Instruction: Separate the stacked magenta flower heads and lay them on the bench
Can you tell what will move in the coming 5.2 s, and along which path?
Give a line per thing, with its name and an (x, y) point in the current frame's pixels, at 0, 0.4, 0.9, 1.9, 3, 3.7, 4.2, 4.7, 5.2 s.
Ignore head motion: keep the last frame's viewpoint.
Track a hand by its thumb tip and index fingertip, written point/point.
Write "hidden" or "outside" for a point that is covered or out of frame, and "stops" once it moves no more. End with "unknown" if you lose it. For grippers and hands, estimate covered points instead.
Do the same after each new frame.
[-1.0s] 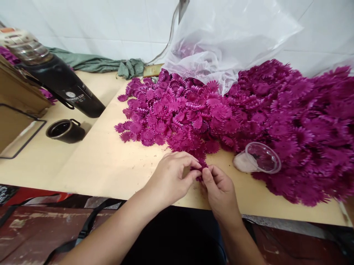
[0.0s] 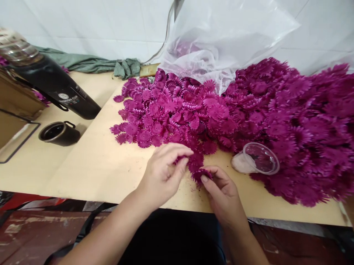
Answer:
stack of magenta flower heads: (201, 175) (198, 171) (203, 173) (195, 167) (199, 167) (218, 174) (204, 178) (202, 183) (209, 174)
left hand: (186, 161)/(193, 156) (194, 175)/(200, 165) (200, 178)/(205, 173) (193, 169)/(197, 169) (202, 158)/(195, 169) (232, 157)/(242, 152) (273, 160)/(274, 143) (266, 154)/(269, 148) (225, 171)/(223, 168)
right hand: (201, 175)/(200, 172) (199, 174)/(202, 183) (207, 167)/(204, 184) (209, 170)/(206, 187) (201, 180)/(198, 167) (214, 174)/(211, 168) (202, 181)/(202, 173) (195, 186)/(196, 176) (211, 177)/(213, 168)

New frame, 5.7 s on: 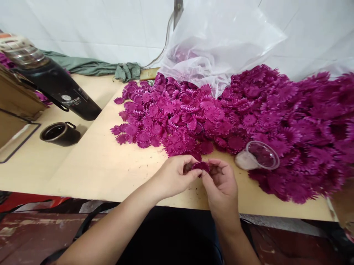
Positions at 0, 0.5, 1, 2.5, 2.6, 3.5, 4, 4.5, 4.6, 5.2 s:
stack of magenta flower heads: (200, 167) (196, 166) (198, 160) (181, 158) (181, 159) (190, 162) (180, 166) (183, 165) (184, 165) (186, 168)
left hand: (202, 170)/(200, 173) (204, 158)/(196, 167) (201, 166)/(201, 167) (177, 155)/(177, 162) (182, 159)/(183, 165) (196, 158)/(183, 170) (185, 165)/(185, 165) (186, 159)/(180, 168) (186, 156)/(179, 167) (194, 159)/(179, 170)
right hand: (203, 169)/(210, 163) (202, 171)/(202, 160) (207, 162)/(203, 159) (227, 153)/(228, 151) (219, 153)/(221, 153) (191, 162)/(191, 165) (236, 138)/(238, 137) (214, 147)/(217, 146) (215, 147)/(218, 149) (216, 144)/(224, 138)

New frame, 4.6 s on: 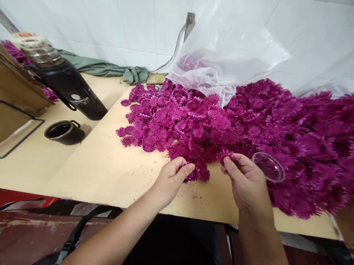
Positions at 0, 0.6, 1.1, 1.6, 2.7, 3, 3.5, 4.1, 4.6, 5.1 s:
stack of magenta flower heads: (191, 172) (193, 176) (193, 171) (196, 167) (195, 163) (196, 163) (198, 164) (201, 167) (175, 162) (197, 170)
magenta flower head: hidden hidden (208, 171) (218, 160) hidden hidden hidden hidden hidden hidden
magenta flower head: hidden hidden hidden hidden hidden hidden hidden (217, 165) (230, 161) hidden
left hand: (194, 164)/(186, 174) (202, 168)/(186, 177) (202, 163)/(194, 173) (199, 167)/(191, 174) (195, 168)/(195, 171) (193, 168)/(194, 171) (197, 169)/(194, 175) (197, 170)/(196, 176) (173, 161)/(174, 164) (205, 169)/(198, 173)
right hand: (223, 157)/(225, 158) (225, 154)/(231, 148) (198, 170)/(201, 168) (206, 168)/(212, 154) (201, 167)/(196, 164) (202, 168)/(199, 166) (206, 167)/(199, 166) (219, 164)/(219, 168) (240, 163)/(242, 160) (204, 172)/(211, 176)

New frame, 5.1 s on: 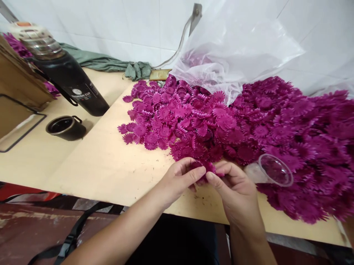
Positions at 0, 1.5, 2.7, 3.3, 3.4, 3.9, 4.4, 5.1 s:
stack of magenta flower heads: (200, 170) (197, 164) (200, 164) (184, 152) (167, 147) (190, 162) (198, 165) (196, 163)
magenta flower head: hidden hidden hidden (247, 163) (272, 163) (226, 157) (228, 151) hidden
left hand: (209, 169)/(201, 173) (204, 155)/(192, 168) (197, 166)/(201, 174) (179, 154)/(178, 164) (170, 149)/(169, 157) (186, 161)/(184, 171) (194, 165)/(189, 176) (201, 166)/(193, 177)
right hand: (208, 173)/(215, 177) (201, 167)/(201, 161) (205, 165)/(202, 165) (255, 162)/(256, 161) (266, 160)/(271, 159) (224, 159)/(226, 157) (226, 152)/(229, 149) (201, 167)/(201, 168)

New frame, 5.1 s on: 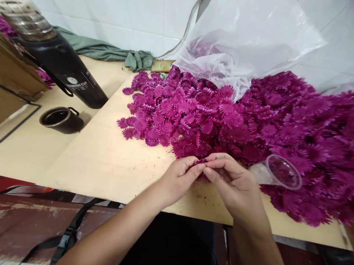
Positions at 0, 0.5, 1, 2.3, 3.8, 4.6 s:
stack of magenta flower heads: (201, 163) (200, 163) (194, 173) (196, 171) (201, 171) (202, 176)
left hand: (206, 166)/(198, 177) (204, 167)/(195, 179) (196, 172)/(194, 180) (197, 172)/(196, 174) (201, 172)/(199, 172) (211, 179)/(197, 187)
right hand: (206, 167)/(206, 168) (204, 170)/(204, 169) (275, 144)/(272, 137) (254, 150)/(255, 140) (253, 152)/(249, 140) (225, 163)/(221, 163)

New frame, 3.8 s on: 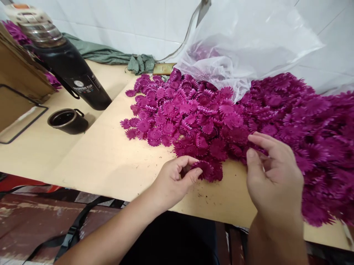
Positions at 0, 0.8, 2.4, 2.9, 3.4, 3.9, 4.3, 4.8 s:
left hand: (202, 170)/(201, 171) (212, 177)/(199, 184) (201, 175)/(200, 177) (206, 170)/(190, 177) (213, 174)/(196, 180) (201, 169)/(195, 173) (208, 169)/(206, 171) (207, 171)/(204, 171)
right hand: (253, 151)/(250, 139) (226, 162)/(222, 161) (249, 154)/(252, 141) (202, 176)/(202, 174) (215, 167)/(214, 168) (252, 152)/(258, 136) (208, 170)/(204, 170) (208, 168)/(203, 169)

